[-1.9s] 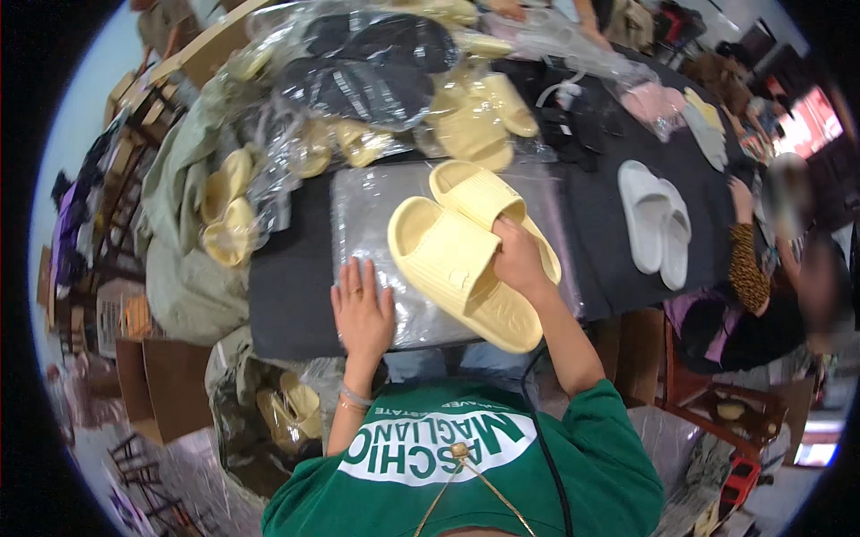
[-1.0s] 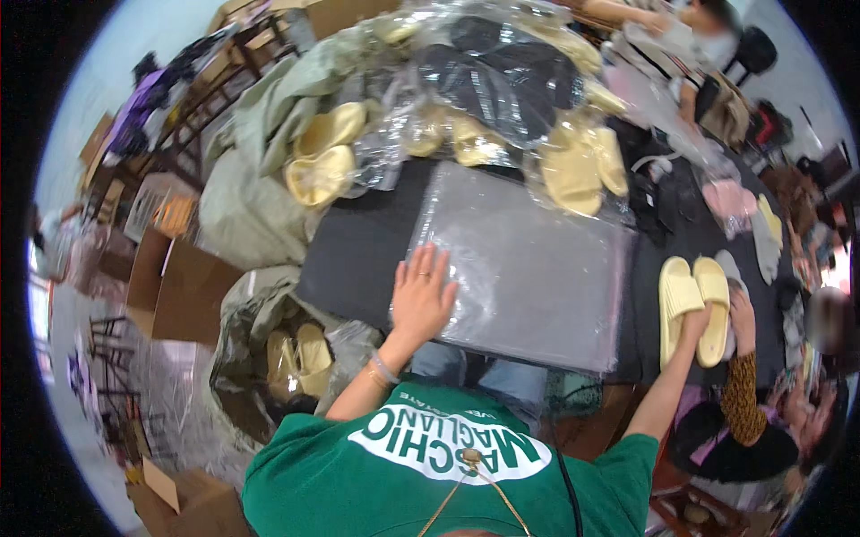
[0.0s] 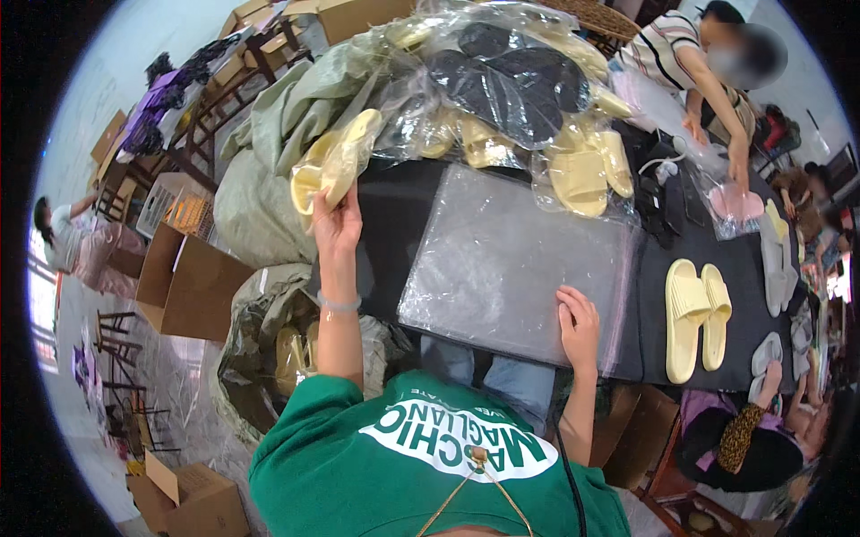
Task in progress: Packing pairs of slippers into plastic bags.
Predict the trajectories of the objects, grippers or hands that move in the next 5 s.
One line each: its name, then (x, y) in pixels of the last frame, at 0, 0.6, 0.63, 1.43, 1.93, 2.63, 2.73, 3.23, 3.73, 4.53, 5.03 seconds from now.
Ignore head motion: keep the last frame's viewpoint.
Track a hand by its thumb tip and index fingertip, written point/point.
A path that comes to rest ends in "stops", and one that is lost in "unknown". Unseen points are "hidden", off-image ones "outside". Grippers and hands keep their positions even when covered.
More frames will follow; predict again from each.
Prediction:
pair of yellow slippers: (333, 164) (476, 249) (479, 252) (477, 252) (477, 252) (474, 247) (486, 247) (632, 286) (750, 335) (539, 298) (571, 303)
clear plastic bag: (339, 164) (503, 270) (504, 271) (504, 266) (513, 267) (506, 261) (509, 263) (510, 264) (530, 271) (521, 269) (509, 265)
left hand: (325, 187)/(329, 175) (479, 311)/(486, 303) (483, 320)/(492, 314) (423, 306)/(404, 269) (422, 306)/(398, 269) (427, 305)/(405, 269) (426, 305)/(403, 270) (429, 315)/(407, 272) (452, 325)/(451, 285) (464, 312)/(456, 273) (431, 278)/(415, 252)
right hand: (564, 306)/(560, 296) (556, 307)/(553, 295) (557, 308)/(555, 294) (603, 305)/(622, 282) (547, 316)/(553, 289) (483, 255)/(476, 229) (494, 256)/(486, 234) (635, 300)/(637, 277) (712, 317)/(714, 304) (547, 296)/(543, 286) (580, 296)/(582, 283)

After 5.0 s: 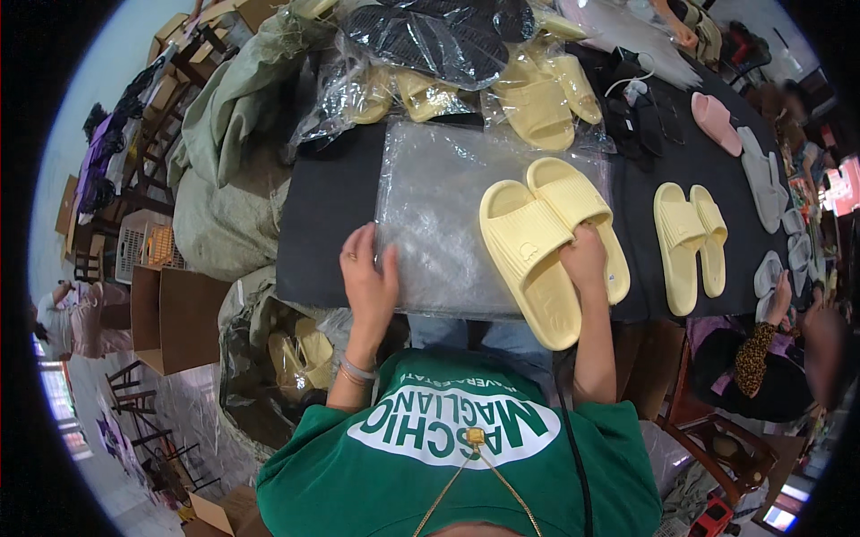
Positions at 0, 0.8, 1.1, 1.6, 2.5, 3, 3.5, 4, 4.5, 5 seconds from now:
pair of yellow slippers: (554, 248) (545, 248) (528, 259) (517, 241) (549, 231) (550, 232) (535, 239) (547, 241) (625, 250) (691, 236)
clear plastic bag: (477, 222) (472, 229) (459, 240) (464, 245) (474, 239) stops
stack of clear plastic bags: (486, 224) (488, 235) (473, 247) (471, 250) (480, 247) stops
left hand: (396, 253)/(374, 230) (388, 229)/(369, 241) (381, 256)/(357, 254) (374, 249)/(357, 261) (440, 193)/(428, 162) (401, 186)/(378, 161) (401, 185)/(380, 161) (397, 185)/(376, 161) (392, 184)/(373, 161) (390, 185)/(370, 162)
right hand: (562, 239)/(562, 224) (557, 244)/(555, 228) (534, 262)/(534, 248) (522, 234)/(525, 227) (558, 222)/(561, 204) (558, 224)/(560, 206) (546, 235)/(546, 228) (555, 237)/(557, 228) (648, 232)/(646, 216) (698, 222)/(701, 227)

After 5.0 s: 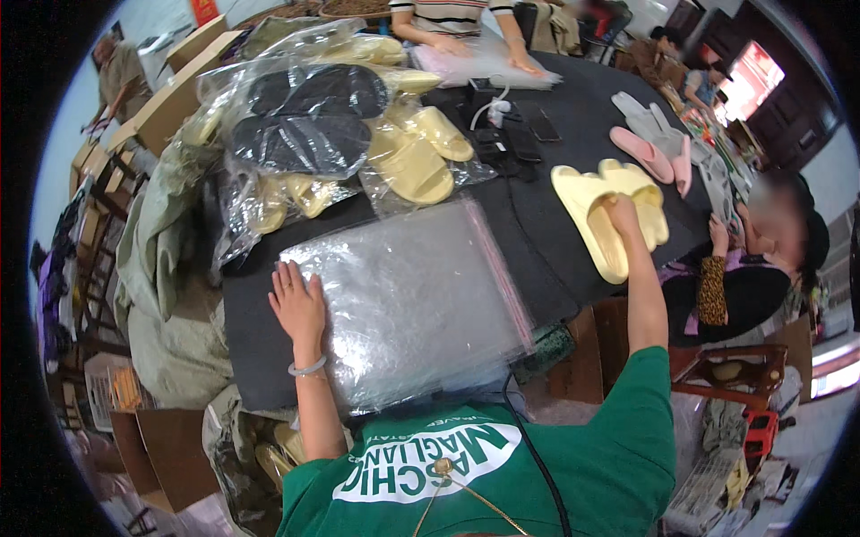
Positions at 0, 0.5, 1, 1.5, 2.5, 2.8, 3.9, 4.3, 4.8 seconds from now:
pair of black slippers: (309, 118) (309, 118) (309, 118) (309, 118) (313, 46) (380, 194) (406, 293) stops
clear plastic bag: (306, 118) (306, 118) (306, 118) (306, 118) (313, 55) (382, 185) (401, 295) (398, 299) (397, 292)
left hand: (312, 280)/(290, 263) (315, 282)/(291, 267) (320, 276)/(296, 260) (337, 265)/(312, 234) (197, 60)/(196, 58) (259, 240)/(272, 224) (315, 371)/(299, 341) (335, 362)/(309, 338) (353, 353)/(316, 336)
right hand: (604, 204)/(609, 207) (560, 211)/(561, 194) (446, 193)/(435, 188) (451, 196)/(436, 198) (442, 189)/(433, 185) (488, 205)/(489, 174) (520, 263)/(504, 266) (491, 289)/(475, 268) (421, 294)/(403, 277)

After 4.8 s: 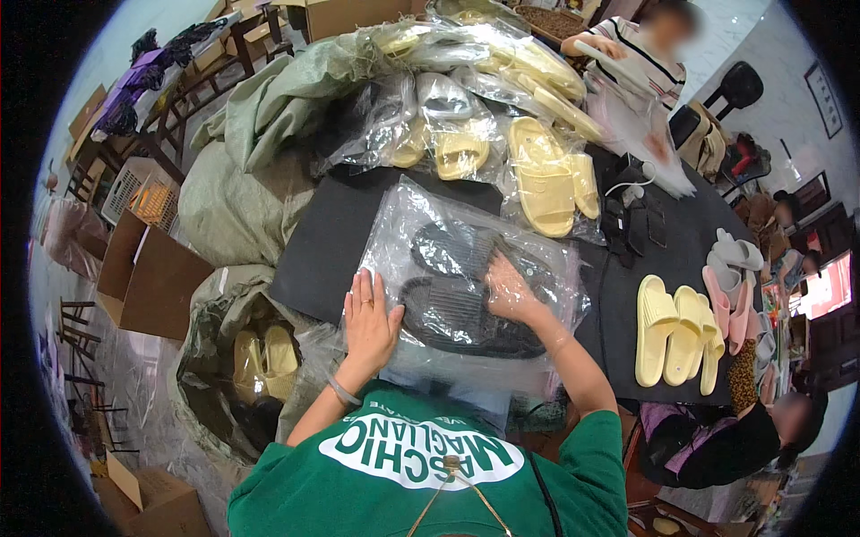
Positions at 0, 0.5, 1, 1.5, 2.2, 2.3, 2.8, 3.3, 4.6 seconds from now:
pair of black slippers: (470, 289) (575, 319) (659, 378) (601, 348) (508, 314) (508, 314) (511, 314) (510, 309) (539, 309)
clear plastic bag: (470, 285) (474, 290) (477, 295) (472, 292) (451, 289) stops
right hand: (485, 299)/(479, 276) (584, 320)/(584, 302) (645, 385)/(649, 378) (594, 352)/(599, 345) (514, 313)/(525, 291) (514, 313)/(526, 292) (516, 314)/(529, 287) (515, 310)/(525, 291) (544, 307)/(558, 288)

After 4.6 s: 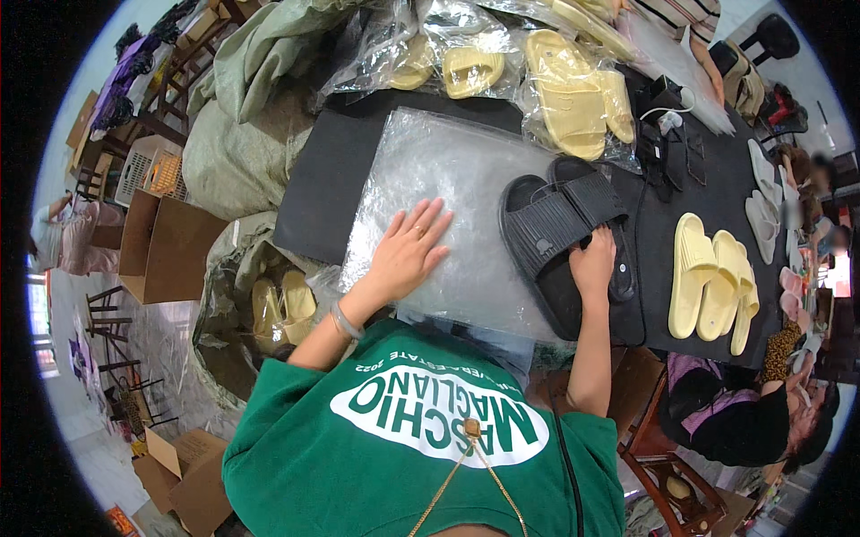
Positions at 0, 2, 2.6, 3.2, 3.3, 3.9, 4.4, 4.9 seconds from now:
pair of black slippers: (567, 242) (700, 282) stops
left hand: (441, 247)/(443, 209) (447, 233)/(443, 196) stops
right hand: (573, 240)/(588, 219) (696, 256)/(709, 246) (548, 175)/(547, 182) stops

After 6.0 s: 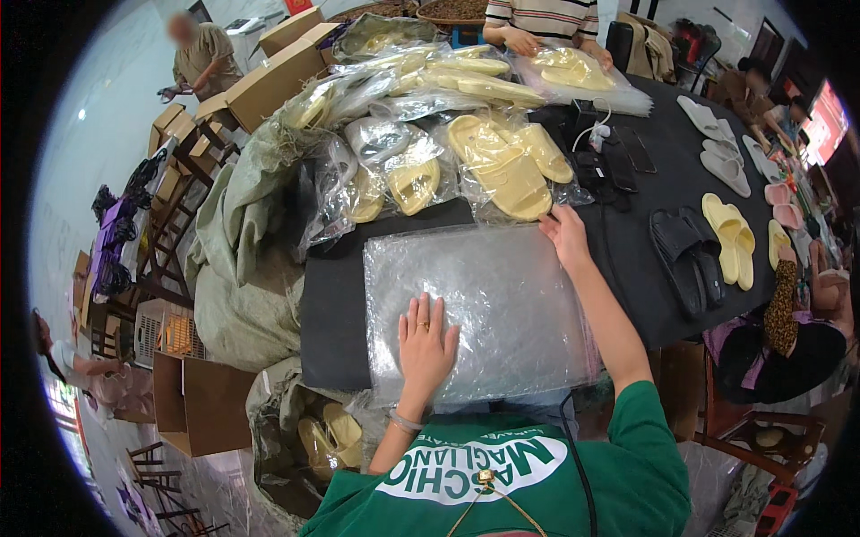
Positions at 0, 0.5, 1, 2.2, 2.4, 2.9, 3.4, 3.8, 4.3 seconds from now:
pair of yellow slippers: (508, 162) (512, 152) (476, 282) (456, 296) (459, 295) (456, 300) (468, 281) (474, 285) (581, 257)
clear plastic bag: (512, 169) (512, 159) (480, 288) (476, 303) (478, 299) (476, 302) (467, 307) (476, 307) hidden
left hand: (456, 329)/(439, 301) (457, 328)/(440, 300) (451, 331)/(443, 311) (371, 307)/(356, 290) (375, 328)/(353, 311) (397, 347)/(374, 330) (382, 356)/(356, 336) (422, 335)/(394, 308) unknown
right hand: (556, 205)/(555, 203) (558, 155)/(554, 165) (468, 420)/(446, 417) (632, 218)/(620, 203) (611, 251)/(601, 242) (486, 300)/(462, 264) (477, 285)/(459, 266) (480, 279)/(470, 270) (594, 256)/(592, 241)

